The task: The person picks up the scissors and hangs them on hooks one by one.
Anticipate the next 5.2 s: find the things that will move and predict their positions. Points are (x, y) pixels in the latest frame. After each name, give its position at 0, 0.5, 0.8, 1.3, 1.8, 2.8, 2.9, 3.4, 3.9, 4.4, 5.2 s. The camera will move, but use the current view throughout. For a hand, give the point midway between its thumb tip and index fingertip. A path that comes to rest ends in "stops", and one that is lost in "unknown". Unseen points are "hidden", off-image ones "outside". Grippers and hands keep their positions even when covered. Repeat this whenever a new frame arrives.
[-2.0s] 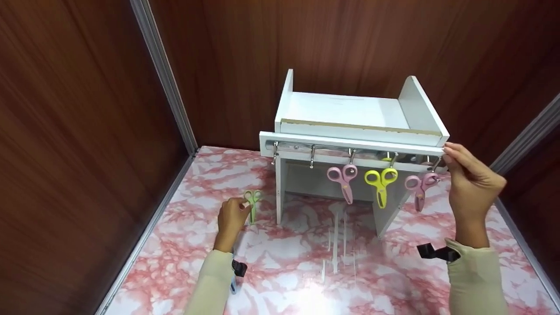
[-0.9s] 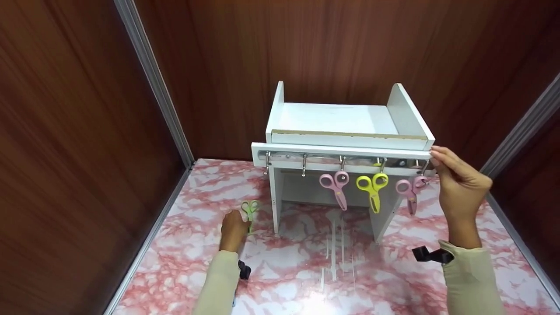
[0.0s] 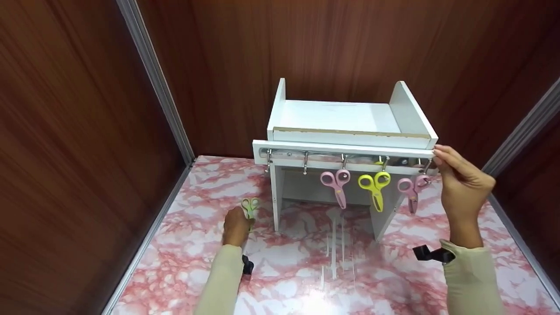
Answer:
green scissors: (249, 211) (250, 211) (251, 210) (251, 210) (251, 210) (250, 204) (250, 205) (252, 205) (262, 206) (274, 207) (285, 198)
left hand: (253, 217) (248, 217) (248, 218) (250, 221) (250, 222) (254, 217) (254, 218) (257, 218) (267, 221) (280, 223) (291, 217)

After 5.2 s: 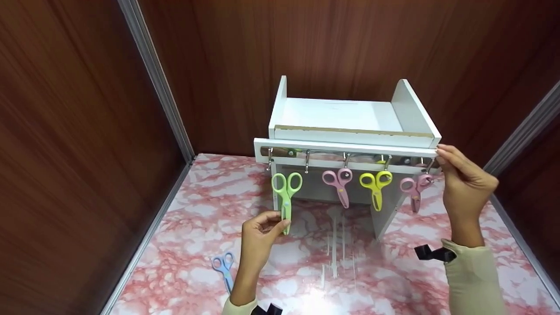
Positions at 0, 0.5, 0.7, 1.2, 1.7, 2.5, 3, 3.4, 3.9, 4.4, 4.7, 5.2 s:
green scissors: (286, 197) (290, 192) (291, 192) (294, 190) (295, 189) (298, 185) (299, 185) (300, 185) stops
left hand: (292, 215) (295, 211) (296, 210) (298, 208) (300, 207) (304, 208) (306, 208) (308, 207) (310, 206) (312, 203) (310, 206) (306, 212)

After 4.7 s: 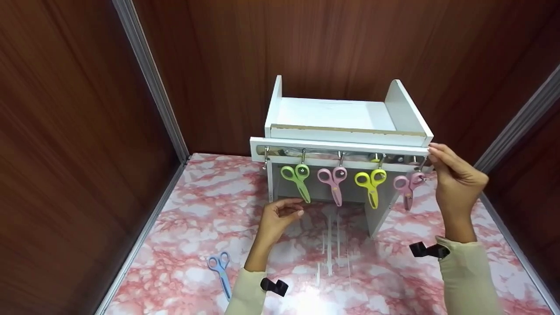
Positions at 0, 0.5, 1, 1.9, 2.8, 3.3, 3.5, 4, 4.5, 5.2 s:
left hand: (306, 204) (302, 210) (296, 219) (280, 238) (265, 254) (256, 262) (251, 265) (240, 271) (233, 279) (225, 288)

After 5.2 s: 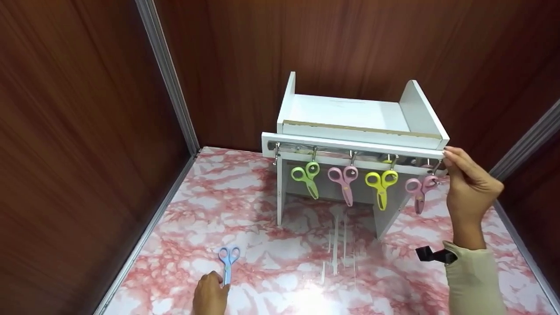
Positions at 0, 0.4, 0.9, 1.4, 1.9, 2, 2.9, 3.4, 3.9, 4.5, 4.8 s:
blue scissors: (228, 263) (228, 263) (235, 261) (234, 257) (239, 243) (239, 240) (244, 215) (249, 207) (255, 198) (262, 190) (264, 184)
left hand: (230, 281) (229, 283) (232, 284) (236, 279) (243, 264) (243, 260) (251, 238) (255, 231) (262, 223) (268, 214) (270, 209)

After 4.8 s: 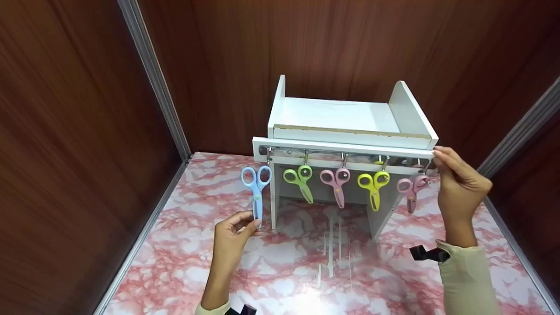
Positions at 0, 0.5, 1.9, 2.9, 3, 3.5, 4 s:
blue scissors: (256, 190) (260, 186) (264, 184) (268, 183) stops
left hand: (264, 214) (266, 212) (274, 209) (282, 207) (282, 206) (282, 204) (279, 203)

